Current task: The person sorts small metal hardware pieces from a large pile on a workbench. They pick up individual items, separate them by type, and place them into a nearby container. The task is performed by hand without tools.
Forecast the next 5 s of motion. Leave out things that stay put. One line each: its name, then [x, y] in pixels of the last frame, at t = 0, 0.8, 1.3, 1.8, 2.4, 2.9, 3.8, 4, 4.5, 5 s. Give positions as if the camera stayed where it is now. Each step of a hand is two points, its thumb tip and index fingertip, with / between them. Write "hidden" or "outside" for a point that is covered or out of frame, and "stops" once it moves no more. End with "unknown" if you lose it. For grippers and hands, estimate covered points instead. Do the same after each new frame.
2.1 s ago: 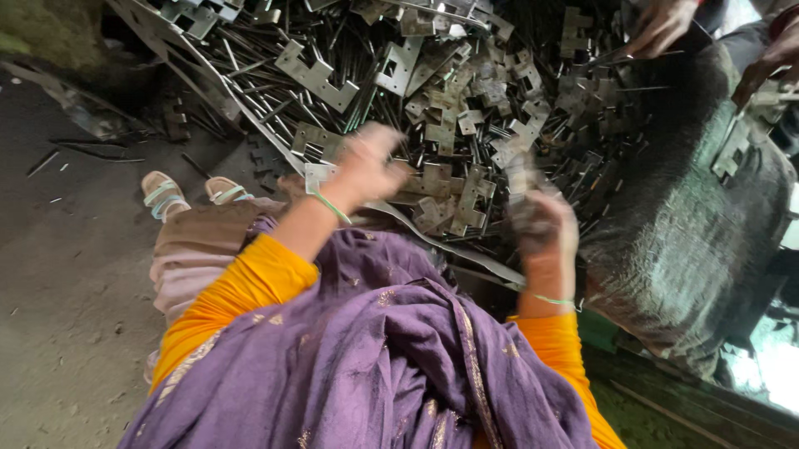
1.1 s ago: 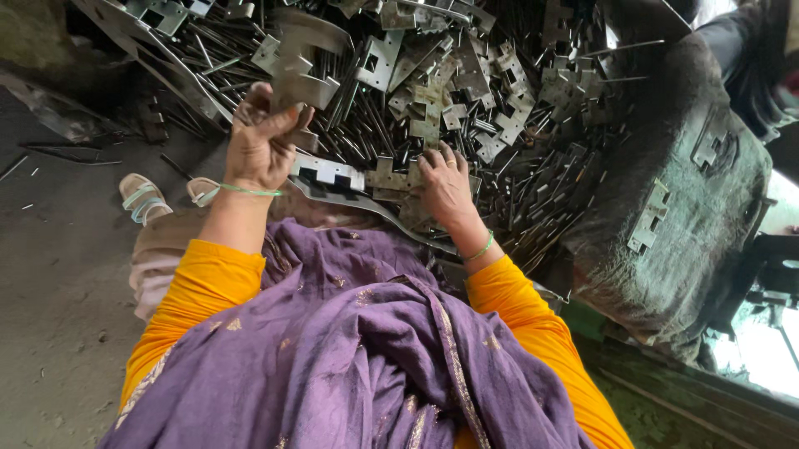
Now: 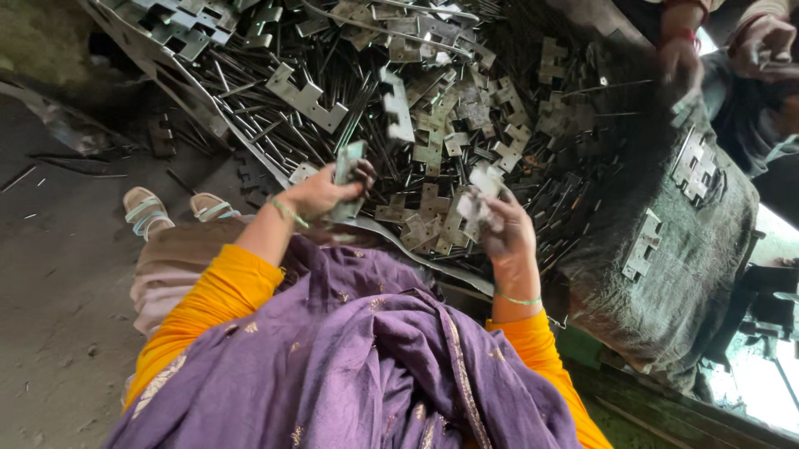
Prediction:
brownish steel hinge: [479, 197] [434, 179] [694, 280] [663, 273] stops
tarnished steel hinge: [306, 97] [306, 97] [306, 99] [371, 160] [314, 144] [267, 135] [563, 197] [669, 237] [640, 250] [640, 250]
shiny silver hinge: [335, 198] [335, 198] [335, 198] [335, 198] [335, 198] [335, 198] [338, 185] [343, 188] [314, 171] [259, 121]
left hand: [362, 188]/[370, 176] [420, 199]/[408, 167] [342, 134]/[320, 109] [358, 145]/[359, 150] [323, 156]/[322, 147] [296, 133]/[298, 134] [372, 208]/[369, 177] [346, 203]/[350, 186] [332, 194]/[357, 171] [245, 101]/[246, 108]
right hand: [494, 195]/[491, 176] [454, 211]/[458, 182] [687, 275]/[717, 259] [451, 182]/[456, 152] [421, 164]/[416, 143] [526, 184]/[519, 179] [548, 212]/[555, 188] [653, 239]/[683, 218] [494, 227]/[481, 189] [460, 225]/[451, 194]

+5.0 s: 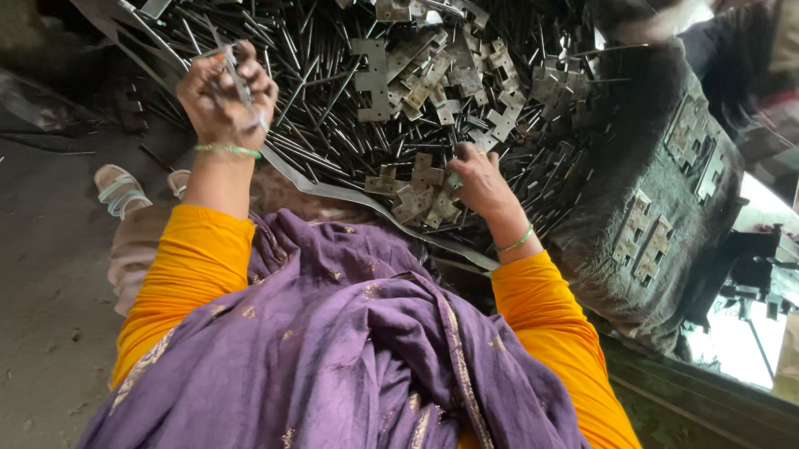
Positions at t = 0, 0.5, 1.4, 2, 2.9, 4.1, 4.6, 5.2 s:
shiny silver hinge: [235, 80] [307, 59] [373, 173] [583, 182] [691, 264] stops
grey hinge leaf with pin: hidden hidden hidden hidden [347, 81] [340, 150] [354, 119] [280, 120]
pale notched hinge leaf: hidden hidden hidden hidden hidden [501, 188] [504, 200] [463, 185]
left hand: [220, 56]/[221, 64] [325, 64]/[327, 52] [371, 152]/[390, 139] [392, 131]/[396, 107] [346, 65]/[335, 52] [347, 145]/[349, 145] [352, 111]/[364, 101] [276, 89]/[284, 90]
right hand: [455, 200]/[448, 167] [525, 181]/[533, 175] [433, 187]/[437, 148] [580, 204]/[581, 180] [580, 192]/[589, 176] [524, 179]/[520, 169] [521, 179]/[512, 180] [458, 192]/[468, 165]

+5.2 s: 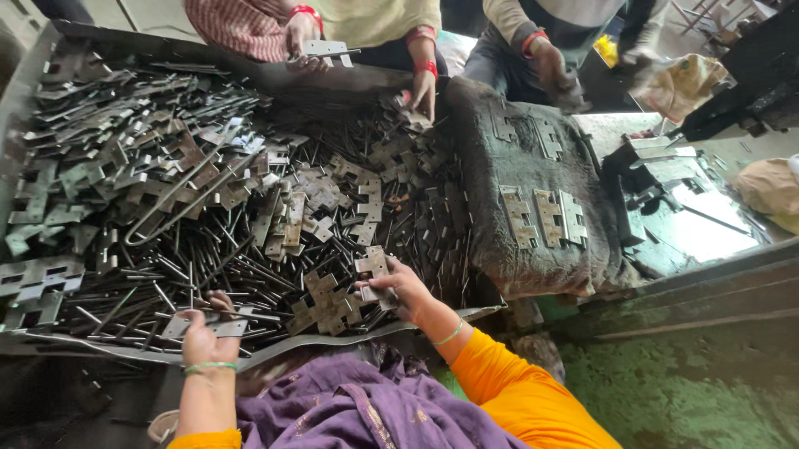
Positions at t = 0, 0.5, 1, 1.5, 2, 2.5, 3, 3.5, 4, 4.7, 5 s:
grey hinge leaf with pin: [206, 326] [223, 319] [228, 319] [251, 297] [268, 308] [256, 305] [251, 282] [287, 255] [340, 290] [535, 228] [585, 231]
pale notched hinge leaf: [375, 274] [388, 277] [384, 272] [543, 244] [513, 245] [584, 225] [517, 199] [347, 261] [350, 261] hidden hidden
left hand: [188, 306]/[195, 301] [211, 298]/[217, 293] [233, 304]/[230, 292] [237, 297]/[244, 289] [267, 293]/[262, 283] [267, 294]/[264, 282] [274, 271]/[279, 248] [283, 241]/[282, 215] [306, 282]/[325, 267] [269, 311]/[281, 292] [137, 301]/[147, 287]
right hand: [373, 283]/[369, 256] [383, 282]/[380, 261] [382, 290]/[382, 251] [541, 233]/[540, 220] [521, 244]/[513, 231] [584, 225]/[579, 213] [502, 210]/[523, 193] [387, 273]/[364, 259] [387, 294]/[371, 255] [520, 228]/[526, 210] [583, 233]/[582, 220]

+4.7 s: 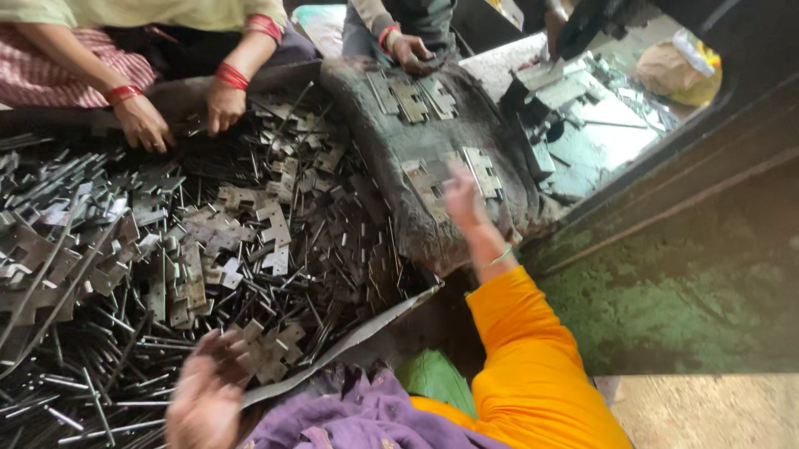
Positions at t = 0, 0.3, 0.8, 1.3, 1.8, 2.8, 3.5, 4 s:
grey hinge leaf with pin: [457, 181] [510, 167] [512, 152] stops
U-shaped metal rod: [50, 281] [50, 281] [50, 281] [50, 281] [50, 281] [50, 281] [53, 252] [2, 284]
left hand: [201, 357]/[213, 331] [51, 395]/[60, 376] [44, 411]/[40, 410] [133, 392]/[101, 396] [142, 378]/[145, 371] [130, 357]/[107, 348] [118, 371]/[98, 356] [118, 362]/[88, 346]
right hand: [447, 183]/[447, 163] [510, 168]/[507, 156] [400, 189]/[382, 177] [348, 228]/[332, 199] [332, 224]/[322, 181] [255, 287]/[220, 274] [119, 286]/[81, 280] [103, 315]/[103, 290]

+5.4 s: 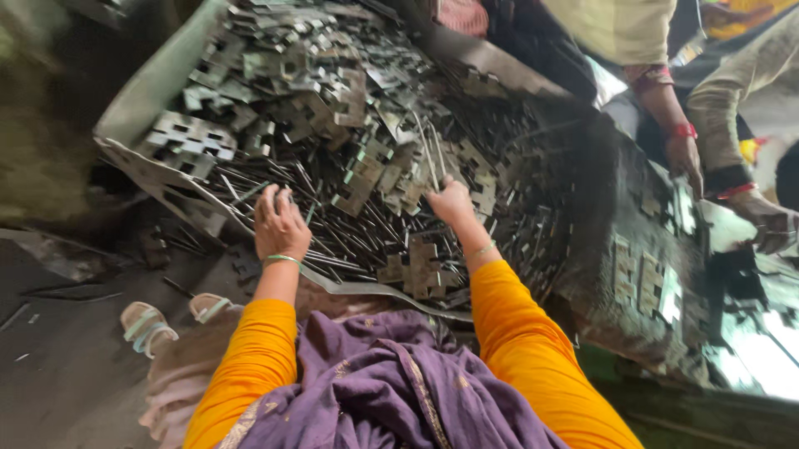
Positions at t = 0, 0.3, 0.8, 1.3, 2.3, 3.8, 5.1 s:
U-shaped metal rod: [431, 152] [395, 183] [379, 237] [425, 161] [535, 258] [568, 265] [364, 101]
left hand: [295, 209]/[288, 190] [310, 202]/[285, 179] [308, 207]/[284, 180] [310, 206]/[285, 185] [316, 211]/[293, 192] [307, 215]/[292, 194] [314, 203]/[279, 167]
right hand: [428, 199]/[446, 175] [402, 237]/[423, 198] [414, 296]/[417, 248] [433, 214]/[452, 178] [550, 312]/[560, 270] [571, 322]/[591, 291] [372, 150]/[379, 131]

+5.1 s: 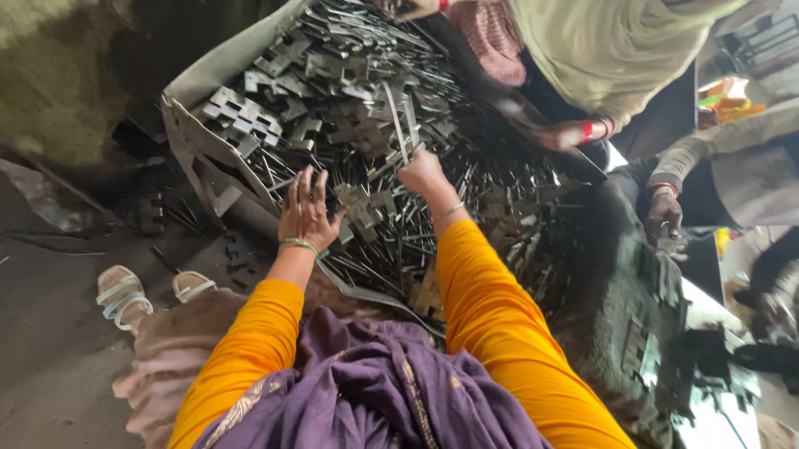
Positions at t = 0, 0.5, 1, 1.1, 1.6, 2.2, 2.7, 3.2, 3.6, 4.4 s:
U-shaped metal rod: [402, 125] [391, 226] [384, 132] [381, 139] [419, 247] [378, 148] [310, 172] stops
rusty notched hinge leaf: hidden hidden hidden hidden hidden hidden [369, 204] [372, 213] [396, 222] [370, 251]
left hand: [346, 210]/[323, 169] [350, 217]/[324, 173] [345, 218]/[319, 178] [343, 219]/[316, 179] [339, 217]/[318, 180] [355, 246]/[343, 210] [355, 248]/[363, 208] [368, 242]/[375, 226] [369, 245]/[370, 227] [355, 256]/[367, 250]
right hand: [404, 171]/[414, 155] [418, 273]/[427, 230] [391, 177]/[410, 147] [391, 192]/[407, 159] [443, 309]/[453, 265] [393, 208]/[408, 162] [462, 313]/[462, 276] [490, 332]/[495, 301] [439, 318]/[431, 288] [421, 305]/[404, 282]

